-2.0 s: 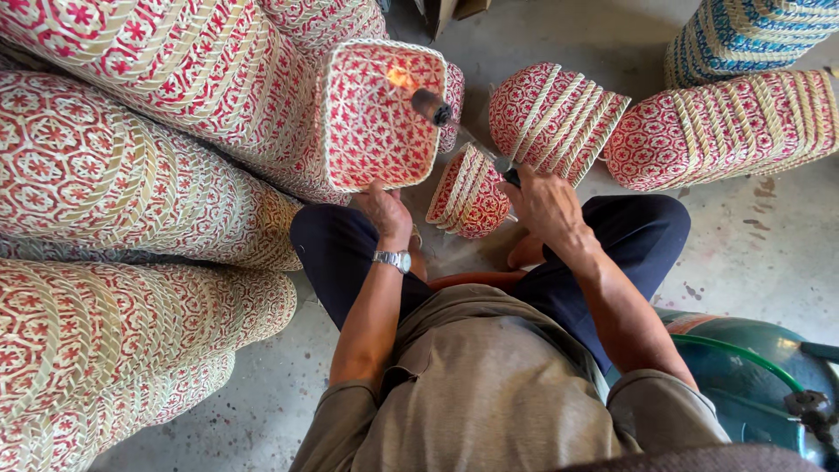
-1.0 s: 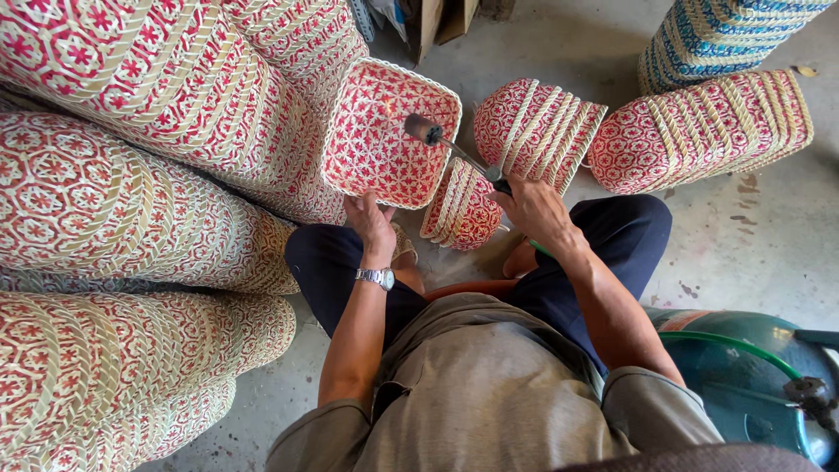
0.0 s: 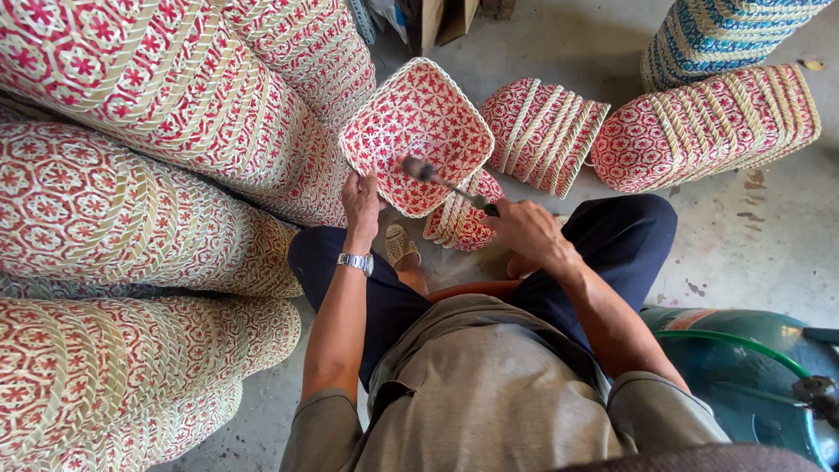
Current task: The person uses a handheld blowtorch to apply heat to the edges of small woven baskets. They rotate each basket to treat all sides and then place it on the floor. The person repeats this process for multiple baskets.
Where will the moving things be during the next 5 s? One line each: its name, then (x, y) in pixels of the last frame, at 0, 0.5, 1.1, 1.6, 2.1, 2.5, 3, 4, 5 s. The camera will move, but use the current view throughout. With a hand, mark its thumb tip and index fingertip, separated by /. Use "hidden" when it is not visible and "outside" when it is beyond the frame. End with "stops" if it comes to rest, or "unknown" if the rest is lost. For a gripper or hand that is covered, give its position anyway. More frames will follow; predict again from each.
handheld gas blowtorch: (459, 191) (509, 150) (524, 160) (559, 121) (527, 120) (530, 114) (514, 162) (512, 157) (526, 72)
red and cream woven basket: (416, 136) (405, 162) (369, 165) (391, 141) (457, 178) (465, 188) (394, 157) (365, 137) (383, 98)
left hand: (372, 173)/(375, 175) (360, 171)/(358, 163) (309, 158)/(314, 154) (366, 191)/(368, 185) (422, 223)/(382, 209) (436, 264)/(432, 228) (366, 188)/(366, 186) (315, 173)/(329, 157) (362, 157)/(371, 146)
right hand: (483, 214)/(498, 208) (526, 201)/(540, 199) (564, 200)/(577, 219) (553, 178)/(567, 190) (498, 170)/(524, 175) (519, 167)/(534, 171) (541, 195)/(553, 205) (536, 188)/(551, 193) (526, 102)/(533, 121)

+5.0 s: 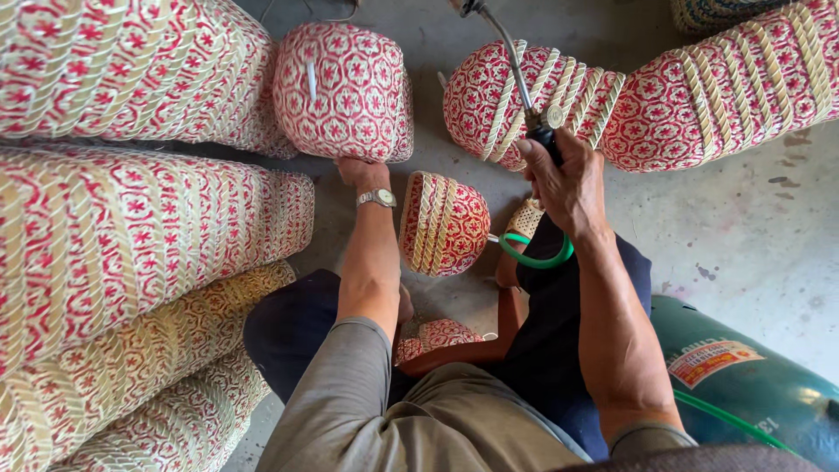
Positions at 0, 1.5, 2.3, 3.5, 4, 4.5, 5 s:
handheld gas blowtorch: (523, 92) (532, 99) (474, 138) (487, 262) (506, 255) (511, 256) (477, 293)
red and cream woven basket: (338, 92) (375, 121) stops
red and cream woven basket: (464, 228) (470, 230) (453, 216) (277, 301) (239, 307) (229, 246) (212, 218)
short stack of nested red woven baskets: (427, 223) (433, 227) (443, 258) (410, 362) stops
left hand: (332, 149)/(342, 130) (438, 213)/(433, 223) (445, 229)/(440, 216) (195, 258)/(220, 270) (105, 290)/(142, 250) (115, 281)/(134, 218) (148, 270)/(170, 204)
right hand: (522, 143)/(534, 163) (521, 147)/(541, 160) (452, 213)/(508, 174) (530, 306)/(560, 296) (551, 312)/(571, 298) (550, 311)/(586, 306) (526, 332)/(558, 316)

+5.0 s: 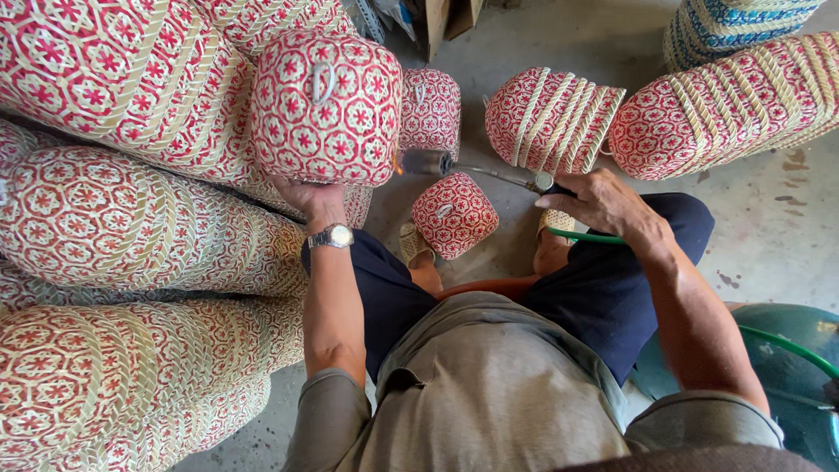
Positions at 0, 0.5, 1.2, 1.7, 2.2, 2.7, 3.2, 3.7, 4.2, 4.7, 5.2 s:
handheld gas blowtorch: (505, 177) (513, 156) (517, 133) (503, 167) (526, 134) (518, 129) (511, 99) (487, 122) (484, 90) (487, 93) (459, 161)
red and cream woven basket: (326, 108) (335, 115) (368, 131) (366, 135) (355, 136) (345, 137) (393, 139) (394, 147) (418, 162) (458, 204) (421, 141)
left hand: (259, 166)/(282, 128) (257, 169)/(273, 145) (309, 149)/(329, 174) (311, 147)/(322, 129) (291, 141)/(299, 122) (392, 162)/(391, 158) (443, 195)/(447, 184) (450, 199)/(452, 184) (488, 197)/(485, 174) (402, 183)/(389, 188) (393, 192)/(391, 182)
right hand: (543, 201)/(567, 194) (549, 190)/(570, 187) (546, 170)/(570, 171) (543, 191)/(564, 186) (562, 165)/(578, 170) (553, 163)/(579, 162) (535, 137)/(558, 141) (510, 158)/(536, 160) (483, 150)/(509, 150) (503, 148)/(532, 141) (482, 195)/(503, 194)

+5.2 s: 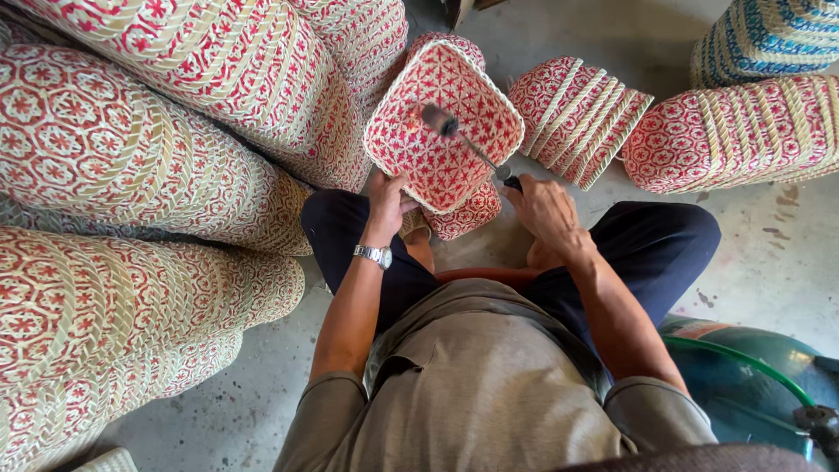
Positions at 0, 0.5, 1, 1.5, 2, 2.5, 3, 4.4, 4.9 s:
handheld gas blowtorch: (482, 155) (463, 179) (470, 137) (491, 180) (479, 167) (532, 141) (522, 123) (476, 141) (480, 162)
red and cream woven basket: (443, 126) (406, 107) (395, 107) (375, 91) (400, 104) (397, 101) (417, 118) (447, 124) (441, 138)
left hand: (405, 174)/(403, 162) (389, 172)/(372, 157) (395, 173)/(374, 164) (384, 159)/(353, 154) (400, 171)/(374, 162) (375, 159)/(350, 147) (384, 164)/(368, 147) (399, 152)/(399, 157) (397, 154)/(394, 151)
right hand: (500, 193)/(520, 197) (493, 203)/(514, 202) (487, 183)/(507, 187) (518, 212)/(536, 208) (503, 198)/(522, 198) (550, 189)/(565, 187) (543, 181)/(558, 183) (500, 189)/(512, 188) (514, 203)/(528, 200)

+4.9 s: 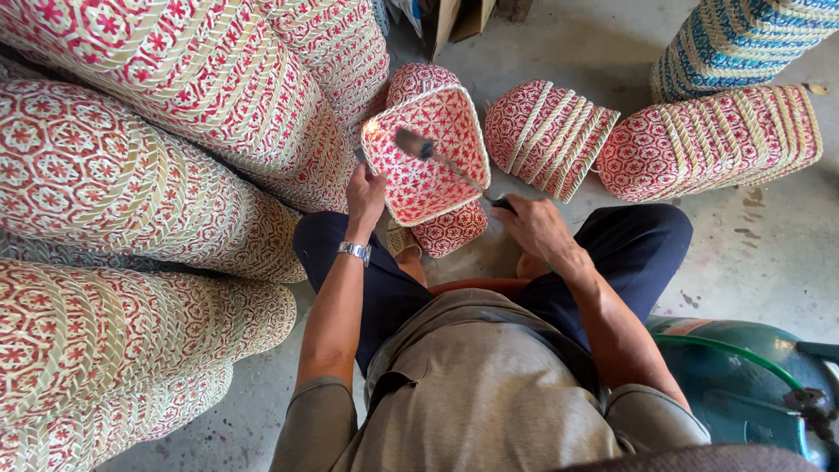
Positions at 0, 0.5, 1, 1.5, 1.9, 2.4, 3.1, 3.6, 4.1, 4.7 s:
handheld gas blowtorch: (463, 174) (470, 170) (558, 128) (558, 104) (540, 111) (526, 150) (526, 150) (494, 186) (532, 120) (553, 145)
red and cream woven basket: (425, 155) (412, 167) (431, 137) (475, 165) (426, 138) (400, 138) (378, 130) (357, 124) (391, 132) (387, 107)
left hand: (383, 171)/(380, 169) (365, 164)/(358, 159) (404, 187)/(392, 177) (447, 225)/(412, 193) (419, 202)/(418, 201) (340, 155)/(342, 172) (322, 150)/(333, 151) (312, 155)/(331, 137) (335, 153)/(346, 159) (331, 143)/(340, 130)
right hand: (496, 211)/(510, 208) (507, 206)/(520, 204) (532, 171)/(549, 187) (537, 150)/(551, 163) (547, 151)/(550, 170) (559, 188)/(564, 206) (556, 191)/(565, 205) (537, 211)/(552, 221) (559, 155)/(566, 171) (579, 167)/(589, 193)

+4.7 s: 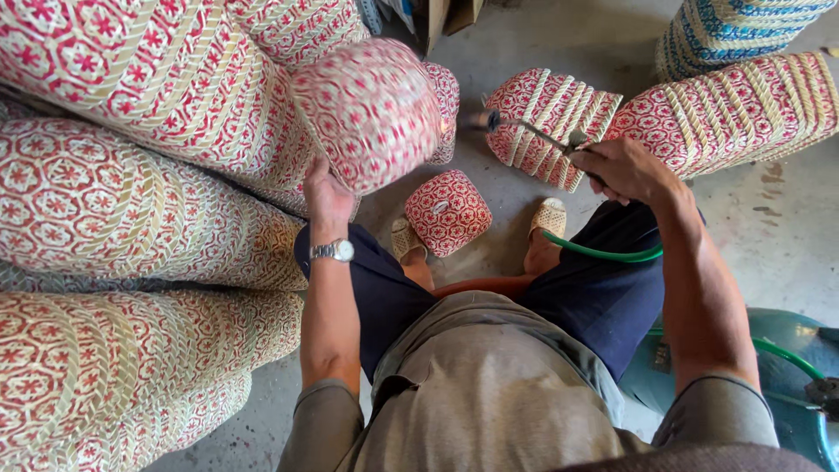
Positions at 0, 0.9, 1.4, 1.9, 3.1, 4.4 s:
handheld gas blowtorch: (545, 136) (561, 50) (549, 52) (535, 55) (539, 56) (527, 91)
red and cream woven basket: (368, 114) (379, 80) (394, 86) stops
short stack of nested red woven baskets: (447, 212) (447, 212) (447, 212) (447, 212) (434, 208) (426, 141)
left hand: (320, 152)/(329, 137) (345, 139)/(356, 128) (371, 146)/(380, 133) (385, 147)/(381, 157) (442, 225)/(416, 201) (354, 173)/(365, 169)
right hand: (574, 157)/(586, 183) (569, 85)/(568, 111) (558, 81)/(555, 106) (544, 84)/(546, 109) (543, 80)/(545, 106) (513, 143)/(517, 153)

